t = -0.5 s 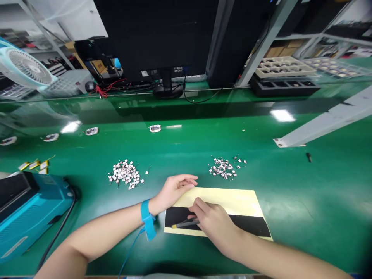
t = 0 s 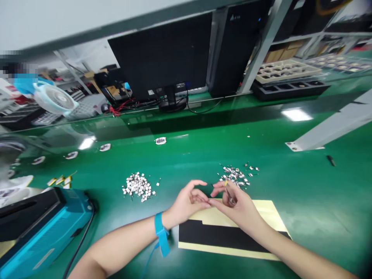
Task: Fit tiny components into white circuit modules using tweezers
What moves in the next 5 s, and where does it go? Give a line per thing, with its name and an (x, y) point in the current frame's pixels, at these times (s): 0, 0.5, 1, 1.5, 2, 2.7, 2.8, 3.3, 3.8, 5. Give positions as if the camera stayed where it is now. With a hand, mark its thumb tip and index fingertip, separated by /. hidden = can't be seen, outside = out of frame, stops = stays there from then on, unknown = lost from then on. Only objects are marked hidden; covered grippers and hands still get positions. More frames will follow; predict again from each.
metal tweezers with yellow end: (229, 193) (231, 195) (226, 184) (217, 191) (216, 190) (222, 185) (220, 188) (213, 200) (199, 233) (218, 188)
small white wired module: hidden hidden hidden hidden hidden hidden hidden (161, 180) (204, 192) (204, 195)
left hand: (211, 207)/(205, 185) (209, 206)/(206, 196) (206, 202)/(201, 196) (204, 202)/(202, 199) (204, 201)/(201, 198) (208, 203)/(204, 203) (209, 203)/(207, 203) (155, 184)/(162, 182) (205, 195)/(210, 191) (205, 197)/(204, 194)
right hand: (210, 200)/(213, 191) (214, 195)/(220, 184) (209, 196)/(214, 193) (206, 201)/(208, 204) (205, 199)/(207, 204) (207, 199)/(214, 200) (207, 201)/(214, 200) (211, 204)/(212, 205) (212, 221)/(207, 222) (206, 197)/(207, 199)

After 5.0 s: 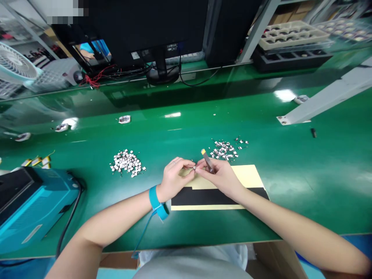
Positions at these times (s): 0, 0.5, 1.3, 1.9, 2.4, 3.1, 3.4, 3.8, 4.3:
metal tweezers with yellow end: (208, 160) (213, 154) (212, 167) (192, 189) (189, 198) (215, 164) (209, 160) (205, 162) (208, 160)
small white wired module: hidden hidden hidden (141, 151) (192, 161) (193, 161) (197, 170) stops
left hand: (195, 170)/(194, 167) (197, 174)/(196, 172) (137, 155)/(137, 158) (141, 151)/(141, 154) (195, 158)/(194, 156) (196, 165)/(197, 159) (196, 171)/(197, 168) (195, 173)/(193, 172) (196, 174)/(194, 172)
right hand: (196, 169)/(197, 171) (198, 171)/(206, 171) (214, 163)/(207, 162) (195, 188)/(194, 185) (201, 191)/(198, 191) (200, 175)/(203, 176) (199, 171)/(200, 173) (198, 172)/(200, 174) (197, 172)/(203, 175)

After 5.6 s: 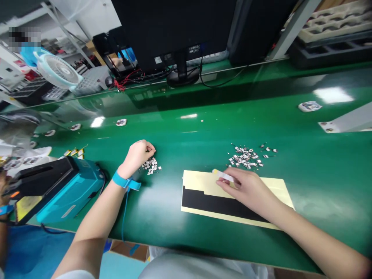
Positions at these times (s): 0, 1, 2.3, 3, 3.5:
metal tweezers with yellow end: (226, 177) (206, 198) (234, 166) (242, 157) (222, 182)
small white wired module: (153, 153) (203, 165) (215, 177) (228, 165) hidden
left hand: (154, 150)/(154, 152) (206, 166)/(203, 163) (214, 182)/(211, 180) (161, 166)/(161, 164) (165, 168)/(163, 167)
right hand: (219, 181)/(223, 185) (211, 196)/(209, 196) (216, 178)/(225, 180) (228, 167)/(236, 167) (219, 183)/(219, 185)

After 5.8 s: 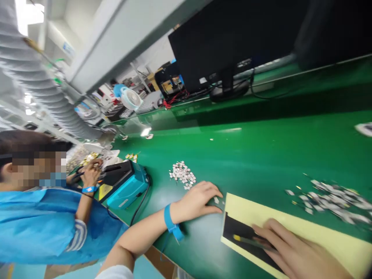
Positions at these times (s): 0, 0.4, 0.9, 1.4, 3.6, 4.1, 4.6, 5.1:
metal tweezers with yellow end: (253, 243) (252, 242) (251, 240) (250, 239) (249, 233) (316, 221) (310, 221) (323, 225)
small white wired module: hidden hidden hidden (219, 186) (267, 206) (282, 221) (279, 220) (281, 222)
left hand: (225, 213)/(224, 197) (208, 195)/(217, 192) (220, 194)/(226, 195) (221, 189)/(220, 187) (262, 207)/(269, 209) (279, 222)/(285, 215) (278, 222)/(282, 217) (277, 224)/(276, 217)
right hand: (270, 239)/(252, 230) (269, 245)/(255, 231) (266, 245)/(254, 231) (264, 243)/(254, 231) (269, 243)/(265, 238) (285, 227)/(288, 229) (282, 224)/(285, 228) (287, 225)/(319, 238)

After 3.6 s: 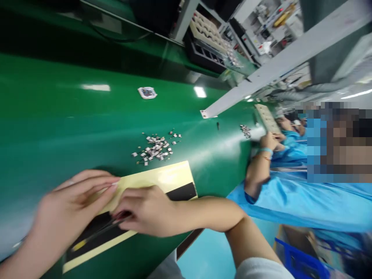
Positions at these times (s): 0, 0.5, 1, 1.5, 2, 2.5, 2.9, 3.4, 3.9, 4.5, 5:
metal tweezers with yellow end: (96, 234) (144, 179) (142, 181) (148, 179) (162, 151) (111, 226) (107, 228) (128, 206) (139, 173) (138, 172) (139, 167)
yellow sheet with black adhesive strips: (137, 209) (137, 209) (137, 209) (137, 209) (137, 209) (137, 209) (150, 208) (148, 202) (154, 197) stops
small white wired module: (115, 184) (122, 198) (121, 197) (122, 200) (148, 160) hidden hidden hidden hidden hidden hidden
small white wired module: (33, 232) (33, 232) (33, 232) (33, 232) (40, 229) (47, 225) (114, 192) (104, 183) (112, 195) (114, 194) (113, 198)
left hand: (110, 188)/(116, 186) (121, 200)/(122, 193) (121, 199)/(121, 194) (119, 203)/(114, 202) (45, 227)/(46, 212) (41, 232)/(46, 223) (111, 197)/(118, 190) (107, 187)/(115, 177) (112, 198)/(116, 187) (111, 198)/(118, 189) (113, 199)/(115, 189)
right hand: (118, 223)/(116, 218) (124, 204)/(129, 200) (124, 199)/(128, 199) (126, 199)/(147, 191) (150, 161)/(160, 163) (117, 218)/(113, 209) (113, 218)/(120, 211) (120, 207)/(120, 208) (116, 199)/(121, 199) (116, 197)/(124, 196) (117, 200)/(137, 190)

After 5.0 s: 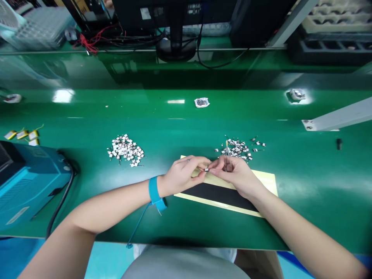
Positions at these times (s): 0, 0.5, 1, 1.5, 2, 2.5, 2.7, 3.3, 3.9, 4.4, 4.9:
metal tweezers with yellow end: (227, 155) (238, 150) (220, 167) (197, 182) (196, 183) (221, 170) (220, 171) (226, 169) (233, 152) (207, 187) (202, 186)
small white wired module: (207, 169) (222, 160) hidden hidden hidden hidden hidden hidden hidden hidden hidden
small white wired module: hidden hidden (137, 155) (179, 163) (199, 167) (203, 178) (203, 178) (204, 179) (218, 158) hidden hidden
small white wired module: hidden hidden hidden hidden hidden hidden hidden hidden hidden (149, 155) (173, 156)
left hand: (204, 171)/(210, 164) (160, 153)/(165, 149) (140, 157)/(140, 158) (178, 168)/(182, 161) (200, 170)/(199, 168) (204, 184)/(204, 180) (203, 183)/(203, 180) (205, 184)/(202, 182) (168, 159)/(171, 155) (149, 155)/(150, 156) (172, 159)/(174, 159)
right hand: (210, 171)/(220, 172) (221, 161)/(230, 163) (212, 173)/(216, 177) (201, 184)/(197, 177) (202, 184)/(202, 182) (204, 180)/(206, 182) (205, 180)/(208, 183) (207, 181)/(221, 182) (221, 159)/(227, 162) (204, 185)/(202, 185) (205, 182)/(199, 176)

